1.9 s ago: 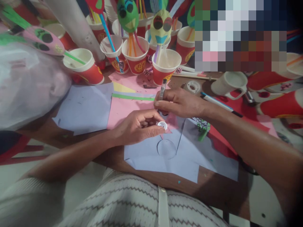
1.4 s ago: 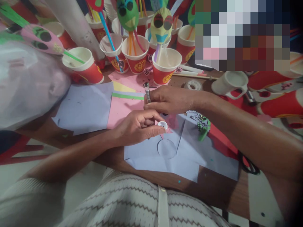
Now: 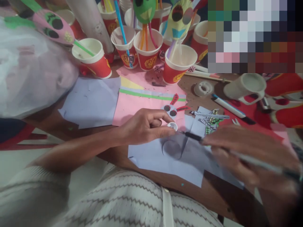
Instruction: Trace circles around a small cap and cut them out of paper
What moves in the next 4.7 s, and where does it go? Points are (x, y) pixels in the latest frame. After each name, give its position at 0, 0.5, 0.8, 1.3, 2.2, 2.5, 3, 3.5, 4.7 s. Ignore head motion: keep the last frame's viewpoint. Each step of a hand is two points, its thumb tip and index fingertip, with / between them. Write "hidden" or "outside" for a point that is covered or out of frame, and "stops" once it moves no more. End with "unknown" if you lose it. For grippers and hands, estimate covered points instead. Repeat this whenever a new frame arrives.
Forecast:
black and clear pen: (232, 153) (181, 168) (180, 165) (185, 165) (200, 154) (202, 152) (204, 146) (199, 115) (191, 101)
right hand: (216, 143)/(207, 146) (178, 158)/(168, 154) (175, 154)/(167, 151) (180, 156)/(172, 153) (190, 150)/(184, 149) (188, 148)/(184, 146) (188, 141)/(183, 141) (186, 117)/(182, 123) (180, 105)/(181, 116)

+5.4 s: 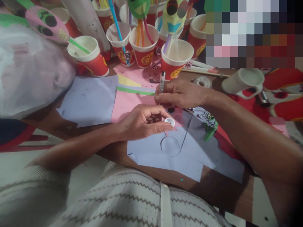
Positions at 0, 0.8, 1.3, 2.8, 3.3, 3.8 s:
black and clear pen: (162, 85) (151, 90) (219, 98) (248, 130) (182, 120) (182, 120)
small tube with white cap: (169, 122) (169, 123) (167, 124) (139, 78) (143, 79) (138, 78)
left hand: (172, 128)/(170, 124) (172, 127)/(171, 124) (170, 126)/(170, 124) (129, 80)/(137, 70) (131, 79)/(138, 76) (140, 121)/(147, 126)
right hand: (155, 99)/(167, 107) (149, 101)/(160, 110) (207, 103)/(200, 108) (218, 134)/(212, 125) (194, 141)/(198, 123) (186, 128)/(179, 125)

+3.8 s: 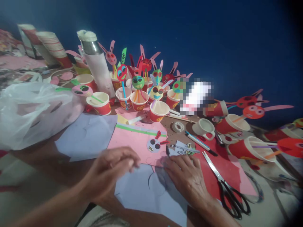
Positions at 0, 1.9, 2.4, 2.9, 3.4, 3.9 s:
pink paper sheet with green stripe: (137, 144) (128, 147) stops
black-handled scissors: (222, 182) hidden hidden (151, 179) (153, 181) (156, 183)
paper bunny face with red ears: (154, 145) (144, 149) (141, 140) stops
left hand: (134, 159)/(139, 163) (141, 168)/(143, 182) (145, 167)/(146, 178) (145, 169)/(146, 180) stops

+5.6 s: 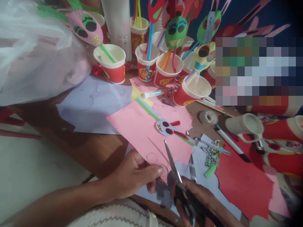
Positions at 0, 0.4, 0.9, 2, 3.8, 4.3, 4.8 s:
pink paper sheet with green stripe: (149, 133) (149, 135) (152, 139) (151, 146) stops
black-handled scissors: hidden (184, 187) (185, 185) (191, 193) (187, 183) (217, 177) (213, 172)
paper bunny face with red ears: (164, 128) (166, 129) (166, 131) (172, 135) (176, 142) stops
small pink paper piece with traced circles: hidden hidden hidden hidden (140, 194) (136, 178) (171, 160)
left hand: (163, 168)/(162, 181) (164, 171)/(164, 184) (157, 174)/(160, 187) (152, 177)/(148, 194) (145, 194)/(133, 198) (138, 163)/(131, 193) (177, 161)/(176, 164)

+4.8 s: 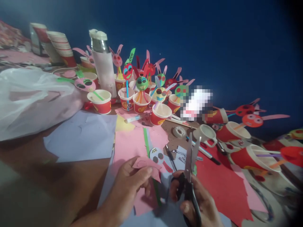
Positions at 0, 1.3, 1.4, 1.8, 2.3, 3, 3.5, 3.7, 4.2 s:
black-handled scissors: (188, 177) (122, 185) stops
paper bunny face with red ears: (157, 156) (153, 154) (153, 154) (153, 160) (193, 167) (209, 183) (207, 180) (207, 177) hidden
small pink paper piece with traced circles: (148, 166) (117, 166) (118, 165) (122, 166) (122, 167) (127, 165) stops
left hand: (152, 166)/(152, 170) (128, 167)/(125, 175) (128, 167)/(125, 174) (131, 166)/(130, 172) (132, 168)/(131, 173) (135, 167)/(134, 170) (135, 167)/(134, 171) (134, 167)/(133, 170) (133, 165)/(132, 168)
right hand: (183, 203)/(175, 177) (155, 157)/(153, 145) (155, 157)/(152, 145) (157, 155)/(151, 146) (196, 156)/(188, 149) (221, 178)/(210, 174) (210, 195)/(208, 181) (214, 191)/(209, 177) (176, 173)/(181, 172)

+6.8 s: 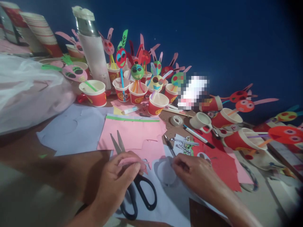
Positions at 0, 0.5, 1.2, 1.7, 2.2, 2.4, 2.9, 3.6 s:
black-handled scissors: (132, 173) (132, 173) (132, 173) (142, 171) (176, 148) (165, 158) (169, 147) (163, 153)
small pink paper piece with traced circles: (133, 162) (133, 162) (133, 156) (145, 165) (137, 159) (138, 156) (148, 160) (129, 143)
pale blue paper circle: (167, 171) (157, 149) stops
left hand: (139, 162)/(141, 169) (141, 162)/(141, 168) (140, 156)/(140, 157) (151, 169)/(153, 172) (144, 161)/(146, 169) (145, 159)/(145, 162) (156, 169)/(156, 160) (134, 147)/(129, 159)
right hand: (177, 164)/(177, 171) (168, 143)/(167, 145) (146, 196)/(149, 178) (149, 192)/(147, 167) (178, 176)/(162, 151) (176, 193)/(159, 161) (151, 169)/(157, 150) (162, 177)/(157, 154)

